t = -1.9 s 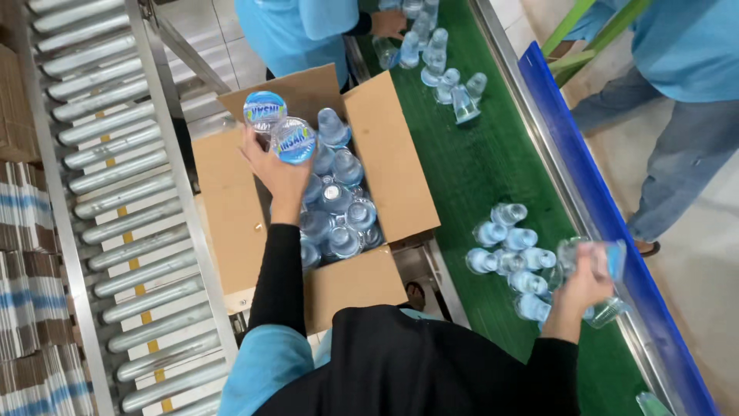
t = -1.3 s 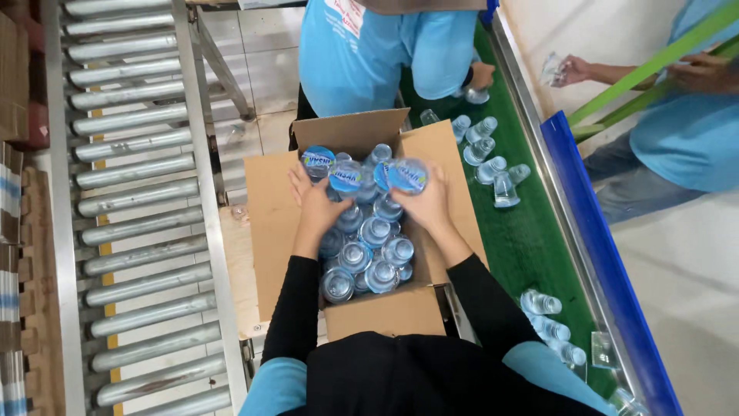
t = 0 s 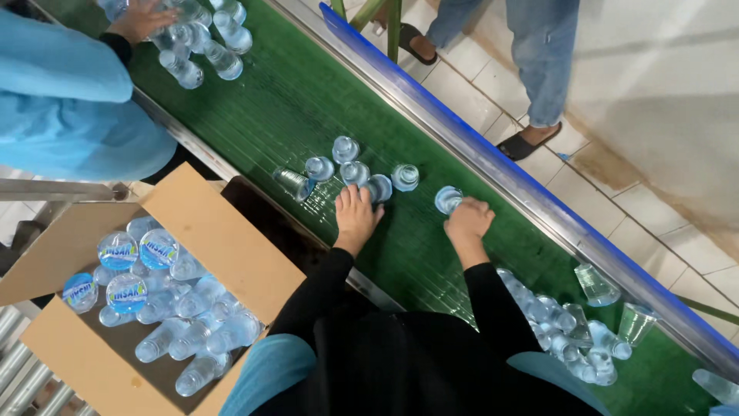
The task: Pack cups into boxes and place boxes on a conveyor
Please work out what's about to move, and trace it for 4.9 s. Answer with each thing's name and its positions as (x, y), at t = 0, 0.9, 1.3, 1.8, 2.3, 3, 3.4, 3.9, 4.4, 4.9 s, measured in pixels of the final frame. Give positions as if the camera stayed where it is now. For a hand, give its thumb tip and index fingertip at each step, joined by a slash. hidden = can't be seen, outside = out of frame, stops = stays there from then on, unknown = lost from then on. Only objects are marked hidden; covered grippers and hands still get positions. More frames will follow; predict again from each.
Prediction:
open cardboard box: (150, 298) (150, 298) (150, 298) (150, 298) (150, 298) (150, 298) (150, 298) (150, 298) (178, 307) (173, 317)
bunch of sealed water cups: (366, 181) (379, 224) (178, 332) (138, 332) (129, 335) (129, 335) (129, 335) (129, 335) hidden hidden
bunch of sealed water cups: (451, 201) (465, 214) (338, 239) (173, 297) (168, 291) (168, 291) (168, 291) (168, 291) hidden hidden
bunch of sealed water cups: hidden hidden hidden hidden hidden (386, 229) (271, 304) (177, 372) hidden hidden
bunch of sealed water cups: hidden hidden hidden (406, 296) (406, 296) (497, 307) (406, 298) outside hidden hidden
left hand: (380, 211)/(363, 192) (380, 245)/(390, 228) (235, 383)/(201, 318) (170, 364)/(148, 347) (226, 291)/(185, 270) (391, 233)/(400, 222) (313, 327)/(238, 316) (203, 399)/(182, 383) outside outside
right hand: (449, 222)/(470, 204) (484, 200)/(457, 208) (328, 268)/(322, 235) (170, 333)/(160, 284) (321, 265)/(318, 248) (517, 287)/(485, 288) (405, 293)/(410, 278) (261, 377)/(240, 332) (195, 330)/(175, 310) (203, 337)/(206, 335)

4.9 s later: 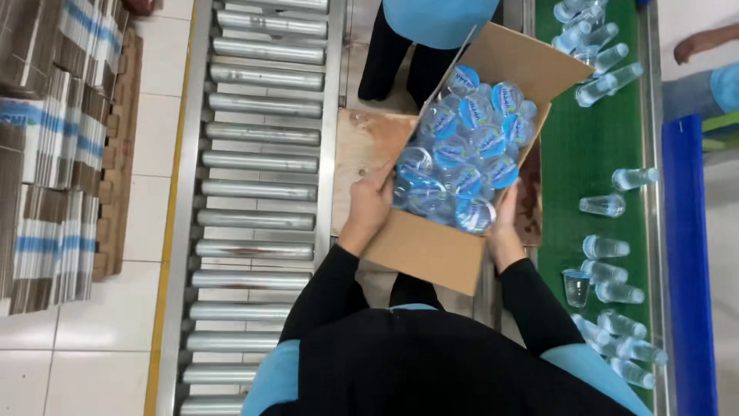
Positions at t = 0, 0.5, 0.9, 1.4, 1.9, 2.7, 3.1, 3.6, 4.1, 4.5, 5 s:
open cardboard box: hidden hidden hidden hidden (623, 93) (471, 157) (483, 145) (476, 200) (475, 192) (457, 139) (457, 139)
bunch of sealed water cups: hidden hidden hidden hidden hidden hidden hidden hidden hidden (621, 307) (587, 320)
bunch of sealed water cups: hidden hidden hidden hidden hidden hidden hidden hidden hidden (632, 351) (600, 379)
right hand: (489, 196)/(461, 195) (243, 356)/(256, 358) (440, 244)/(434, 229) unknown

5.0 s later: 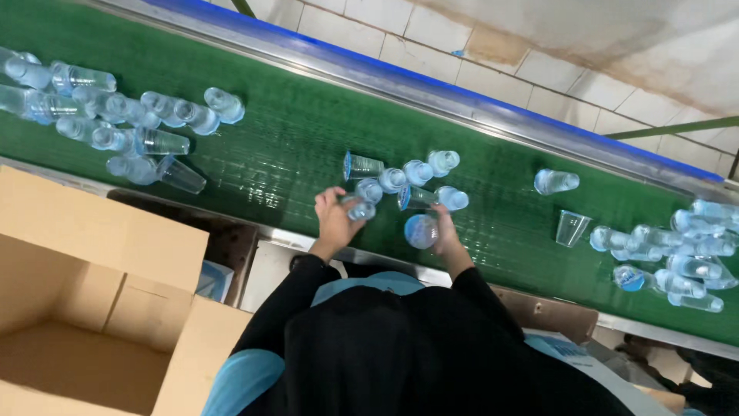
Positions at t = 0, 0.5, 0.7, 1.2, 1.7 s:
bunch of sealed water cups: (361, 202) (306, 221) (47, 312) outside (71, 347)
bunch of sealed water cups: (420, 217) (377, 179) (267, 190) (298, 173) (19, 396)
left hand: (363, 222)/(360, 201) (319, 242)/(313, 216) (127, 316)/(96, 311) outside (98, 328)/(85, 330)
right hand: (424, 204)/(418, 214) (385, 165)/(392, 161) (276, 151)/(272, 148) (295, 154)/(301, 133) (54, 339)/(37, 330)

